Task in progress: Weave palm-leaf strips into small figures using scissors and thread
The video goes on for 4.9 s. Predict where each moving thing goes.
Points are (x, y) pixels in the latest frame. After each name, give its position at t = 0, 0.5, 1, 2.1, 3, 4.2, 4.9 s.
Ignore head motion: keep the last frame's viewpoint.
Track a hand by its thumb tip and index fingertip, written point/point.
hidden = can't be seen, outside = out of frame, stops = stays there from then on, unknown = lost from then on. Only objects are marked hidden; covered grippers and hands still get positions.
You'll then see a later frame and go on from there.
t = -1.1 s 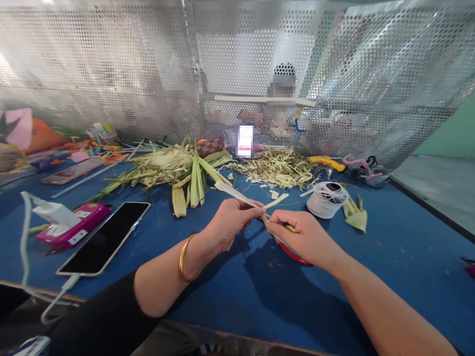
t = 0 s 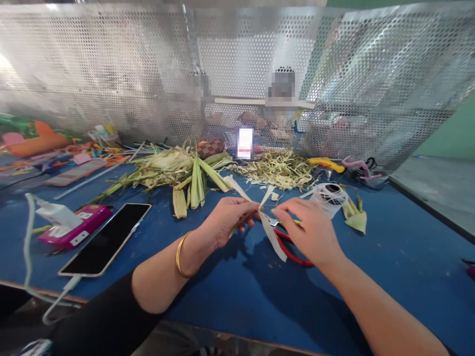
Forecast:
pale woven palm-leaf strips: (260, 210) (268, 216) (268, 220) (268, 211) (263, 216) (261, 218) (264, 231)
left hand: (261, 205)/(261, 214) (272, 211)/(271, 223) (277, 224)/(274, 232) (267, 209)/(266, 215) (266, 209)/(268, 217) (264, 210)/(271, 221) (274, 231)/(274, 248)
right hand: (273, 210)/(273, 217) (272, 208)/(270, 217) (268, 213)/(272, 222) (274, 212)/(269, 216) (268, 218)/(260, 225) (284, 204)/(276, 201) (276, 209)/(278, 215)

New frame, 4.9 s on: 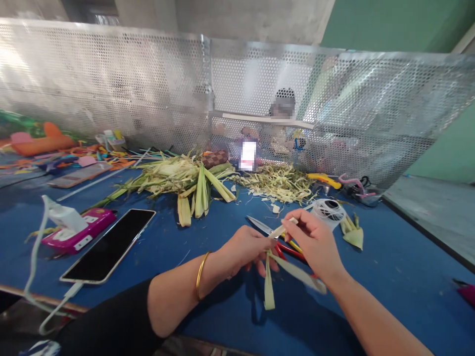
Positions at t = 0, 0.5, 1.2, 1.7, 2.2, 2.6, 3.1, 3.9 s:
pale woven palm-leaf strips: (270, 242) (265, 224) (267, 230) (268, 229) (260, 226) (264, 226) (273, 229) (261, 223)
left hand: (280, 243)/(279, 260) (266, 229)/(276, 230) (278, 230)/(280, 229) (275, 227)/(274, 226) unknown
right hand: (282, 221)/(284, 227) (278, 231)/(275, 237) (271, 238)/(265, 239) (280, 227)/(278, 232) (273, 236)/(260, 233) (278, 230)/(270, 234) (279, 223)/(282, 235) (271, 236)/(264, 231)

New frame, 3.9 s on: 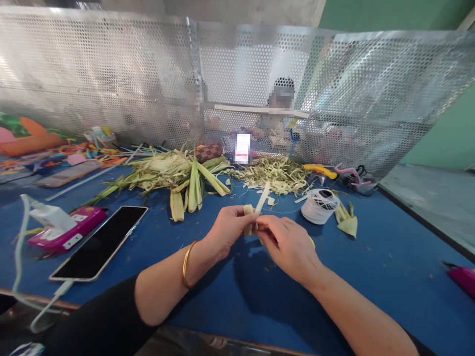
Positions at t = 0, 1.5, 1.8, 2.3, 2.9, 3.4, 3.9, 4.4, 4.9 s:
pale woven palm-leaf strips: (252, 216) (261, 216) (260, 216) (260, 218) (261, 217) (260, 218) (261, 221) stops
left hand: (264, 215)/(260, 223) (265, 220)/(260, 218) (263, 220)/(259, 217) (263, 218)/(259, 216) (263, 219)/(259, 215) (263, 218)/(258, 216) (268, 223)/(266, 225) (268, 227)/(269, 229) (272, 229)/(270, 231)
right hand: (262, 229)/(256, 224) (274, 210)/(274, 225) (270, 215)/(270, 222) (272, 217)/(272, 224) (273, 219)/(272, 227) (272, 220)/(274, 228) (269, 219)/(269, 223) (269, 220)/(270, 215) (271, 218)/(268, 214)

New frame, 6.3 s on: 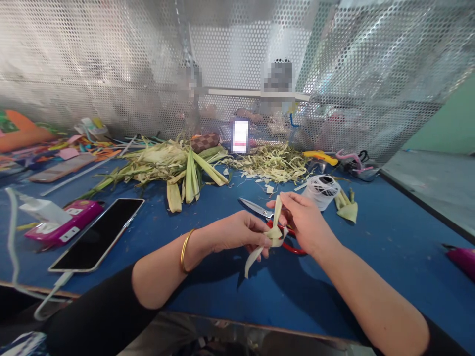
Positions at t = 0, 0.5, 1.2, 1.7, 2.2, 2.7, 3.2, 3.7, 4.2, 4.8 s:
pale woven palm-leaf strips: (275, 234) (273, 233) (260, 213) (258, 209) (255, 205) (256, 204) (253, 204) (253, 201) (253, 204) (264, 232)
left hand: (278, 247)/(274, 251) (282, 229)/(277, 243) (271, 219)/(268, 225) (269, 215)/(266, 223) (262, 210)/(259, 215) (265, 202)/(258, 212) (260, 200)/(260, 211) (258, 193)/(259, 206) (263, 208)/(256, 207) (271, 239)/(263, 237)
right hand: (275, 192)/(276, 205) (281, 189)/(283, 201) (266, 210)/(271, 220) (272, 201)/(269, 205) (257, 223)/(252, 224) (257, 224)/(253, 228) (249, 235)/(244, 238) (260, 209)/(265, 216) (265, 209)/(269, 225) (256, 219)/(253, 218)

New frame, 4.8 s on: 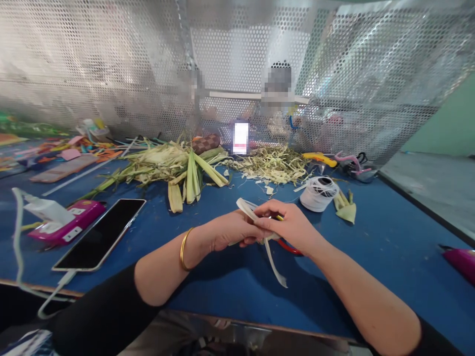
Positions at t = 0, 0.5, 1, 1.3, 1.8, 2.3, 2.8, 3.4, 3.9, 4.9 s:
pale woven palm-leaf strips: (264, 232) (267, 225) (268, 228) (267, 228) (260, 220) (256, 205) (256, 205) (257, 205) (256, 205) (257, 213)
left hand: (271, 239)/(263, 237) (279, 224)/(266, 235) (282, 227)/(272, 239) (278, 230)/(274, 239) (269, 214)/(263, 226) (259, 211)/(258, 210) (263, 210)/(262, 208) (266, 205)/(258, 210) (259, 205)/(256, 212) (267, 211)/(261, 220)
right hand: (256, 219)/(254, 219) (262, 206)/(271, 212) (266, 203)/(273, 209) (265, 202)/(271, 210) (266, 206)/(266, 210) (261, 221)/(253, 222) (256, 225)/(254, 232) (260, 213)/(264, 222) (263, 215)/(270, 225) (268, 207)/(267, 216)

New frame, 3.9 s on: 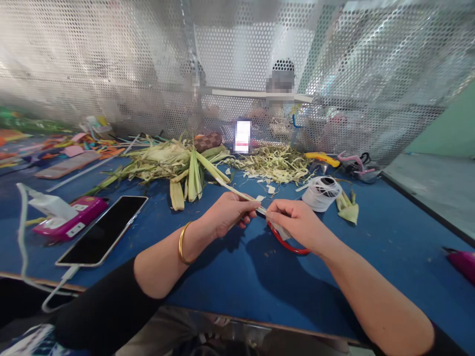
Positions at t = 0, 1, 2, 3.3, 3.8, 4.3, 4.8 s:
pale woven palm-leaf strips: (258, 204) (259, 211) (263, 221) (260, 212) (258, 203) stops
left hand: (261, 204)/(258, 210) (269, 210)/(263, 219) (274, 230)/(270, 240) (270, 208)/(264, 219) (261, 197)/(262, 210) (262, 207)/(262, 204) (258, 198)/(259, 203)
right hand: (265, 213)/(272, 224) (270, 206)/(269, 215) (261, 213)/(266, 217) (269, 207)/(267, 218) (271, 205)/(263, 203) (257, 223)/(254, 232) (264, 210)/(264, 216)

